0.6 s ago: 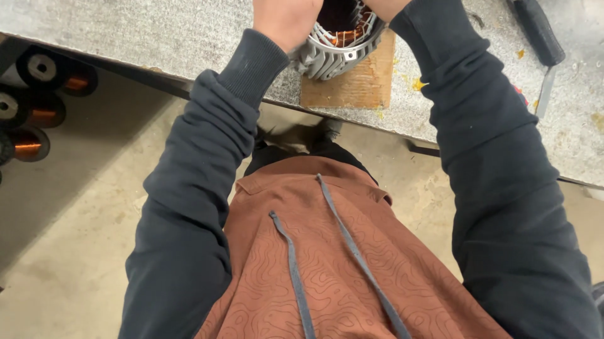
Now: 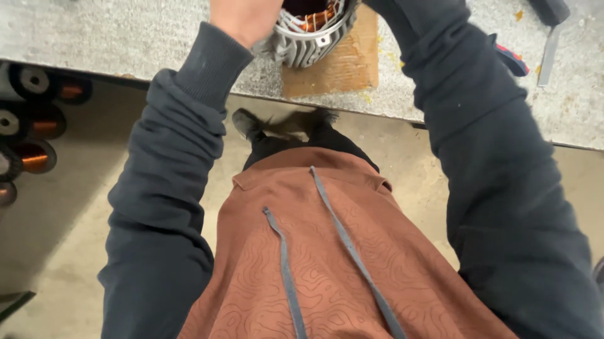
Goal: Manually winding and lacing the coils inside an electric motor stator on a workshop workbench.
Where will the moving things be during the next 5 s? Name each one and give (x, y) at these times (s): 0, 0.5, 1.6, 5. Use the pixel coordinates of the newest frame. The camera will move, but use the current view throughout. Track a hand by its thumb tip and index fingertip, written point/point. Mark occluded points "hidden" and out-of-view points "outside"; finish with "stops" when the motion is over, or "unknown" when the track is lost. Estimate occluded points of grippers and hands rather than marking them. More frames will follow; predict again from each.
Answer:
grey motor stator with copper coils: hidden (323, 36) (345, 55) hidden

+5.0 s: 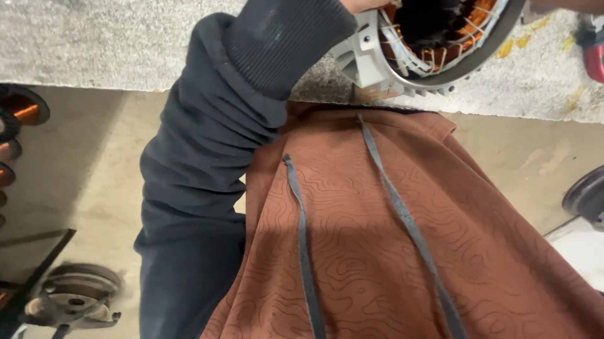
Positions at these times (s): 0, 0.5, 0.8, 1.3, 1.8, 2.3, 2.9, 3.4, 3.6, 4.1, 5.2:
grey motor stator with copper coils: hidden (423, 38) (445, 25) outside (427, 14) outside outside outside outside outside (447, 3)
small metal needle-nose pliers: hidden hidden hidden hidden outside outside (482, 2) outside outside outside hidden

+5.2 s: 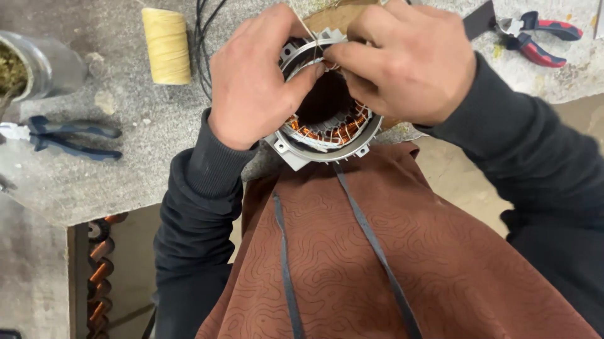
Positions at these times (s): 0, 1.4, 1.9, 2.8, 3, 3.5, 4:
grey motor stator with copper coils: (323, 102) (331, 92) (332, 86) (331, 89) (333, 88) (328, 92) (333, 88)
pale lacing cord: (310, 38) (341, 90) (339, 74) (341, 82) stops
left hand: (311, 69)/(296, 40) (315, 62)/(300, 37) (322, 50)/(304, 23) (314, 48)/outside (321, 52)/outside (323, 56)/(329, 12) (320, 57)/(333, 25)
right hand: (350, 71)/(341, 56) (345, 145)/(355, 132) (313, 162)/(327, 148) (316, 166)/(337, 157) (317, 164)/(338, 157) (316, 168)/(342, 161) (318, 167)/(350, 161)

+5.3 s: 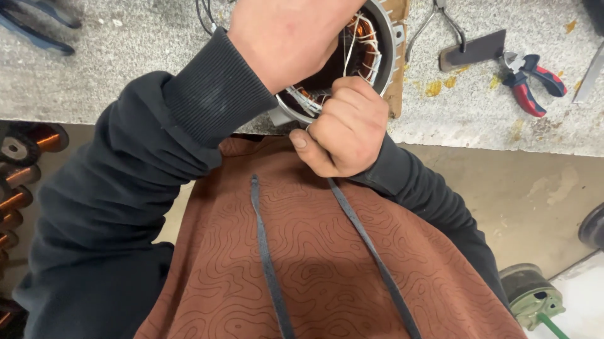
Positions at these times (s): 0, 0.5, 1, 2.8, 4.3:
grey motor stator with copper coils: (335, 57) (334, 62) (330, 69) hidden (322, 81)
pale lacing cord: (348, 55) (347, 55) (347, 58) (327, 59) (326, 29)
left hand: (330, 10)/outside (325, 15)/(339, 10) (319, 35)/(330, 20) unknown
right hand: (289, 132)/(323, 133) (287, 130)/(322, 135) (298, 137)/(341, 141) (271, 151)/(313, 146) (311, 131)/(362, 110)

